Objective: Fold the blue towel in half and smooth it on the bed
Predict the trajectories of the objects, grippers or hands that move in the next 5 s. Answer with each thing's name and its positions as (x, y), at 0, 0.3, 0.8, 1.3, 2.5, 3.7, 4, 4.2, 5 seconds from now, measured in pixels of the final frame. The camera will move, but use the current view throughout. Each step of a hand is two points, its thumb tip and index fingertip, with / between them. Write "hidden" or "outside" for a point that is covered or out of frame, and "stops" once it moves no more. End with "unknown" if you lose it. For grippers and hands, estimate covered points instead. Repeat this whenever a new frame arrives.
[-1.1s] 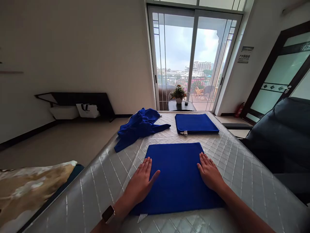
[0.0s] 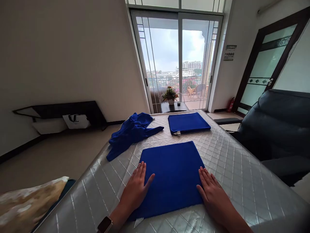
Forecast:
left hand: (153, 177)/(146, 163) (175, 182)/(170, 165) (188, 195)/(184, 173) (148, 206)/(142, 184) (163, 189)/(158, 170) (154, 163)/(147, 155) stops
right hand: (196, 185)/(198, 171) (197, 186)/(197, 172) (197, 188)/(197, 172) (198, 188)/(198, 172) (189, 159)/(191, 150) (190, 160)/(191, 151) (190, 159)/(192, 151) (188, 153)/(190, 146) (187, 149)/(189, 142)

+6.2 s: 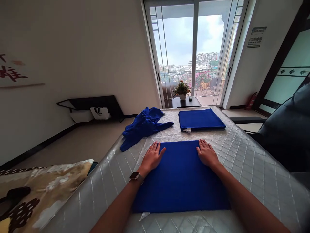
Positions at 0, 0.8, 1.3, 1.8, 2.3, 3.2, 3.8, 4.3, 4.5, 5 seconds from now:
left hand: (165, 149)/(162, 142) (164, 150)/(159, 143) (161, 150)/(159, 143) (161, 150)/(160, 143) (161, 150)/(160, 143) (192, 157)/(187, 148) (164, 158)/(159, 149) stops
right hand: (197, 147)/(199, 140) (198, 148)/(200, 140) (198, 148)/(200, 140) (197, 154)/(200, 145) (197, 153)/(200, 145) (197, 153)/(199, 145) (197, 154)/(200, 145) (198, 154)/(201, 145) (200, 160)/(202, 150) (200, 164)/(203, 154)

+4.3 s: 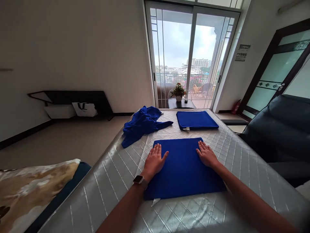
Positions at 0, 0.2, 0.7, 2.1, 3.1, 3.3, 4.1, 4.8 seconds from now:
left hand: (168, 152)/(161, 145) (168, 153)/(161, 145) (167, 153)/(160, 145) (164, 170)/(160, 157) (166, 170)/(160, 156) (166, 169)/(160, 156) (192, 183)/(188, 164) (171, 190)/(167, 171)
right hand: (198, 150)/(199, 143) (200, 154)/(201, 146) (200, 158)/(201, 149) (201, 159)/(201, 150) (205, 172)/(206, 160) (206, 171)/(206, 160) (206, 172)/(206, 160) (208, 178)/(208, 165)

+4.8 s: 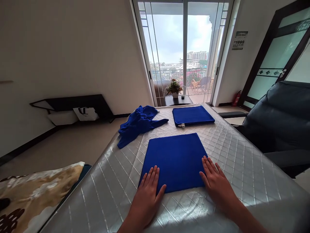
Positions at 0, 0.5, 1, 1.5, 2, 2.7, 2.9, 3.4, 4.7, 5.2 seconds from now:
left hand: (164, 186)/(159, 168) (188, 182)/(184, 163) (187, 182)/(183, 163) (154, 187)/(149, 171) (156, 187)/(149, 171) (179, 168)/(174, 154) (199, 154)/(192, 145) (168, 153)/(162, 145) (157, 152)/(151, 145) (189, 143)/(186, 139)
right hand: (199, 172)/(201, 159) (199, 175)/(202, 162) (200, 175)/(202, 162) (200, 176)/(202, 162) (199, 167)/(200, 156) (193, 151)/(195, 143) (194, 152)/(195, 144) (194, 152)/(195, 143) (190, 139)/(192, 133) (191, 139)/(192, 133)

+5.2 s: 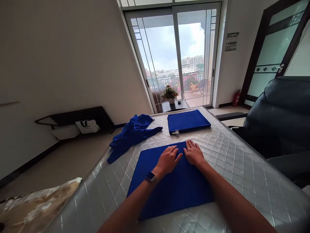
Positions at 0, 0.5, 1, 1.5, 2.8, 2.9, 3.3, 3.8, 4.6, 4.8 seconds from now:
left hand: (182, 154)/(179, 149) (184, 150)/(181, 143) (153, 155)/(152, 148) (153, 155)/(149, 149) (154, 155)/(149, 149) (154, 155)/(149, 148) (156, 152)/(149, 147) (184, 160)/(179, 151) (154, 168)/(149, 158) (153, 168)/(148, 159)

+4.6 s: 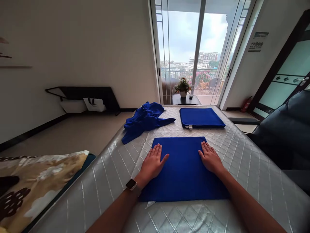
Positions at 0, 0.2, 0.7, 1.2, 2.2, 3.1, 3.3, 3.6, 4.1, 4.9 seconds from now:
left hand: (168, 156)/(161, 146) (168, 156)/(161, 146) (168, 155)/(162, 146) (167, 156)/(160, 145) (209, 165)/(205, 153) (165, 177)/(160, 160) (166, 179)/(160, 160) (167, 179)/(160, 160) (165, 177)/(160, 159) (183, 187)/(181, 167)
right hand: (199, 151)/(202, 143) (199, 152)/(202, 143) (203, 156)/(204, 147) (201, 162)/(203, 152) (203, 163)/(202, 151) (202, 163)/(204, 152) (203, 164)/(205, 153) (207, 174)/(208, 161) (206, 181)/(208, 167) (207, 182)/(208, 168)

